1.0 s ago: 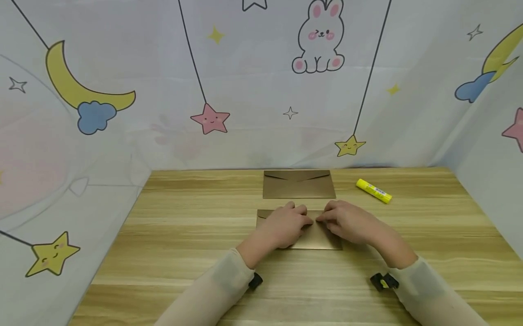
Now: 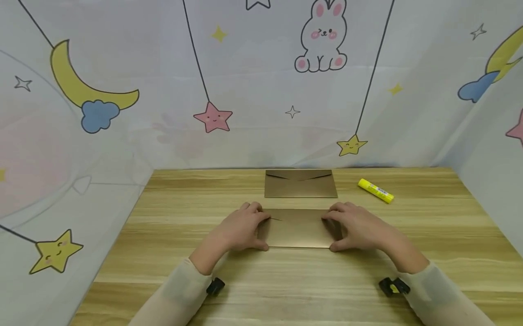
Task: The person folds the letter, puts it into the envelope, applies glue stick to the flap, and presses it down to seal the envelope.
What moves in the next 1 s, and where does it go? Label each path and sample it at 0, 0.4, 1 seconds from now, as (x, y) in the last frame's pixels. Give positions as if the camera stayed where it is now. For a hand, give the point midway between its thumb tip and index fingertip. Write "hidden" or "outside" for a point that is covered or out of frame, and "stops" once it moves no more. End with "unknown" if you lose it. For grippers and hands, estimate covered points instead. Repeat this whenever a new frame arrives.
gold envelope: (300, 227) (303, 222) (302, 216)
left hand: (265, 230) (269, 225) (269, 219)
right hand: (319, 230) (323, 225) (322, 220)

